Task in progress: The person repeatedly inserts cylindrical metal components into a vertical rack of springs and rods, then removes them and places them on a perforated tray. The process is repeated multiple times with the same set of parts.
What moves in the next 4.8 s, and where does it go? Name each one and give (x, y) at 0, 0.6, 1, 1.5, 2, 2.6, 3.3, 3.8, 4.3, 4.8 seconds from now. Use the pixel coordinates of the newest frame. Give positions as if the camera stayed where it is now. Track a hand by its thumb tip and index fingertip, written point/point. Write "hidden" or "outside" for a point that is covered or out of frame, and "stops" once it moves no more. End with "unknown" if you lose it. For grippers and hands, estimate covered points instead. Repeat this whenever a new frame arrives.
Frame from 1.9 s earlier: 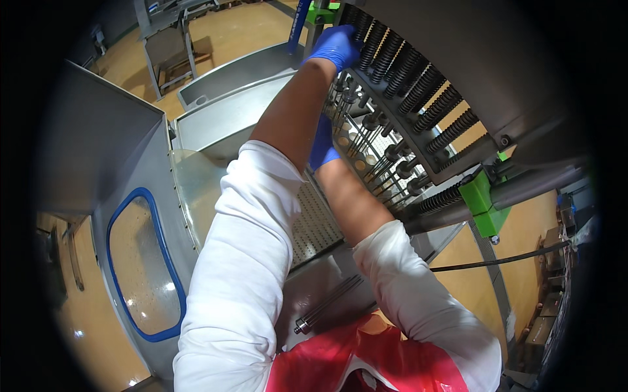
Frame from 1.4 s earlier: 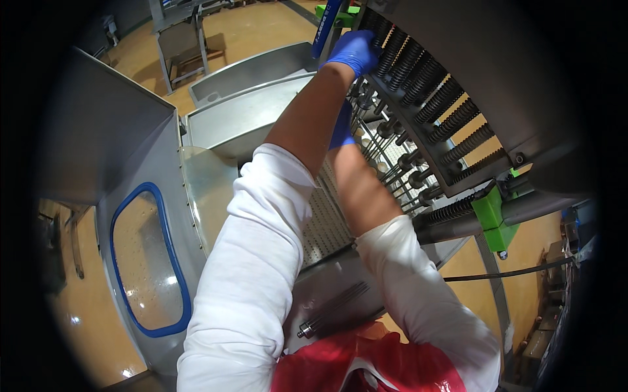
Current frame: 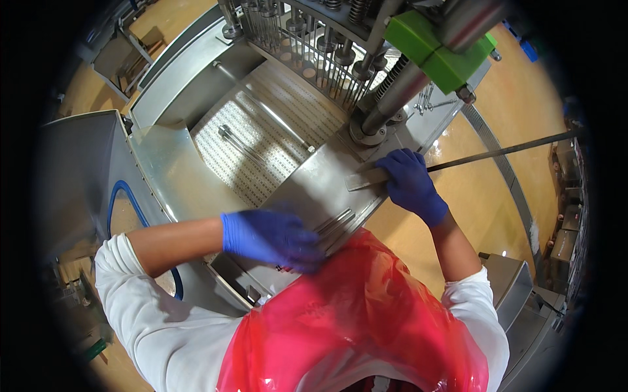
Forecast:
metal cylinder with long needles: (322, 235) (250, 66) (269, 42) (276, 41) (275, 37) (281, 36) (290, 39) (302, 27) (314, 26) (311, 29)
left hand: (294, 265)/(315, 260) (244, 63)/(241, 61) (270, 29)/(264, 34) (277, 31)/(268, 31) (274, 31)/(271, 26) (282, 30)/(275, 28) (280, 31)/(276, 30) (288, 28)/(283, 27) (294, 31)/(292, 25) (291, 33)/(290, 26)
right hand: (395, 180)/(381, 163) (389, 175)/(379, 157) (390, 178)/(379, 159) (388, 178)/(378, 159) (389, 177)/(380, 159) (389, 177)/(380, 160) (281, 88)/(293, 62) (292, 48)/(295, 37) (300, 53)/(314, 46) (295, 48)/(309, 47)

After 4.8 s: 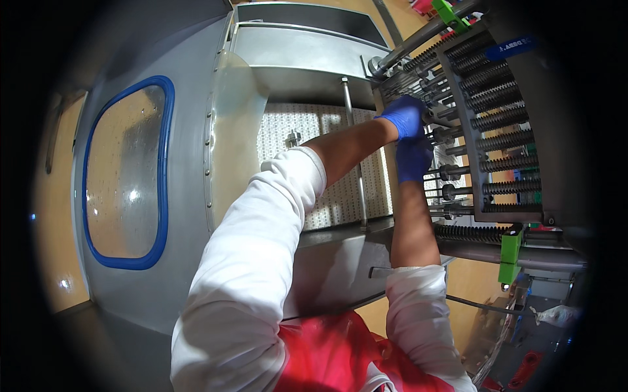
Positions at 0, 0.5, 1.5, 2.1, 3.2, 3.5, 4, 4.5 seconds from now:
flat metal bar: (380, 272) (380, 272) (381, 270) hidden hidden hidden hidden (372, 257)
metal cylinder with long needles: (422, 127) (418, 133) (407, 114) (403, 121) (404, 114) (408, 115) hidden hidden
left hand: (419, 127)/(422, 118) (422, 131)/(412, 120) (418, 124)/(410, 117) (410, 119)/(399, 113) (485, 98)/(477, 84) (485, 100)/(476, 86) (381, 104)/(383, 102) (398, 103)/(398, 101)
right hand: (404, 134)/(411, 141) (390, 206)/(393, 197) (391, 280)/(404, 263) (399, 133)/(403, 127) (406, 108)/(414, 108) (412, 113)/(420, 113) (358, 251)/(362, 235) (385, 267)/(391, 256)

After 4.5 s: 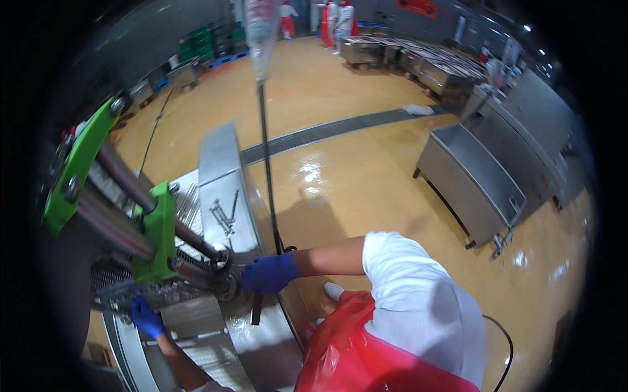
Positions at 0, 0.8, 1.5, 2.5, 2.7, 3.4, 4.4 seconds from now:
flat metal bar: (257, 305) (124, 303) (186, 319) (244, 318) stops
metal cylinder with long needles: hidden (144, 293) (142, 297) (145, 326) (139, 323) (142, 308) (141, 307)
left hand: (140, 298)/(139, 295) (146, 287)/(144, 286) (145, 292)/(145, 295) (125, 327)/(125, 324) (129, 320)/(124, 317) (141, 303)/(128, 299) (140, 300)/(131, 300)
right hand: (262, 291)/(251, 287) (153, 306)/(131, 287) (221, 308)/(196, 304) (263, 296)/(244, 299) stops

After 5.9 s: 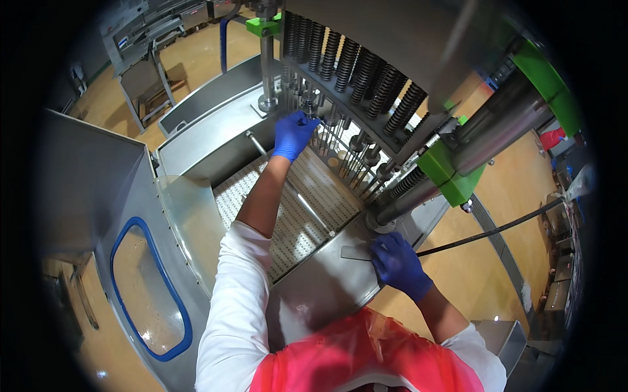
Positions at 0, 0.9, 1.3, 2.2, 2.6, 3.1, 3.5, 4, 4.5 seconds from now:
flat metal bar: (359, 253) (322, 175) (350, 264) hidden hidden hidden hidden hidden (355, 265)
left hand: (317, 122)/(307, 124) (316, 125)/(308, 124) (317, 130)/(308, 131) (311, 116)/(312, 112) (320, 64)/(316, 57) (335, 58)/(324, 53) (337, 59)/(324, 55) (332, 60)/(320, 57) (316, 123)/(310, 115)
right hand: (375, 260)/(374, 243) (339, 208)/(336, 181) (362, 256)/(357, 232) (305, 124)/(308, 114) (303, 118)/(309, 118) (306, 116)/(312, 112) (308, 114)/(310, 111) (301, 136)/(305, 123) (372, 271)/(373, 257)

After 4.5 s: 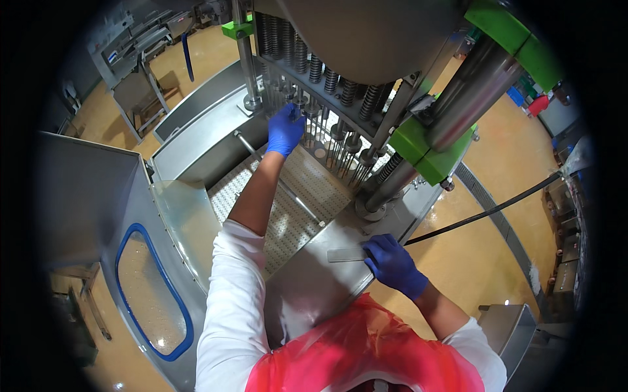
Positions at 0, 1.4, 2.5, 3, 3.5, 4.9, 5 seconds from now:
flat metal bar: (348, 255) hidden (309, 68) (302, 63) (294, 58) (298, 76) (305, 109)
left hand: (302, 117)/(295, 109) (310, 119)/(304, 110) (306, 118)/(302, 110) (308, 118)/(305, 112) (301, 118)/(298, 111) (304, 124)/(305, 121) (305, 124)/(307, 120)
right hand: (366, 260)/(366, 246) (313, 121)/(317, 116) (308, 106)/(312, 106) (308, 117)/(313, 117) (306, 95)/(308, 98) (313, 124)/(311, 86) (317, 130)/(313, 95)

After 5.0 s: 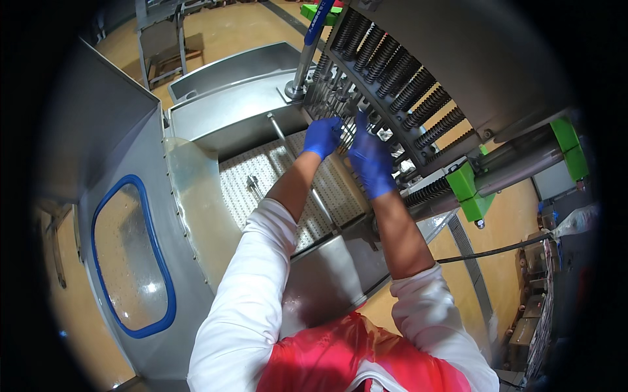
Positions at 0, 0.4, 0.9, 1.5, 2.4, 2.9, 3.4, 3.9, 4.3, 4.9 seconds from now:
flat metal bar: (355, 116) (355, 124) (330, 212) (352, 238) (359, 153) (341, 89) (327, 104) (340, 62) (309, 123) hidden
metal cylinder with long needles: (335, 126) (332, 135) (332, 121) (299, 41) (270, 142) (300, 159) (294, 160) (294, 159) (290, 159) (287, 159)
left hand: (340, 129)/(342, 126) (338, 132)/(337, 129) (340, 122)/(335, 120) (304, 45)/(302, 48) (272, 124)/(271, 126) (305, 147)/(293, 136) (300, 145)/(290, 135) (301, 143)/(290, 133) (292, 135)/(288, 137) (292, 133)/(292, 137)
right hand: (360, 139)/(368, 106) (360, 139)/(364, 109) (347, 247)/(345, 221) (360, 265)/(362, 240) (355, 173)/(357, 152) (346, 100)/(346, 79) (335, 121)/(338, 96) (342, 92)/(344, 73) (321, 133)/(316, 129) (310, 104)/(310, 110)

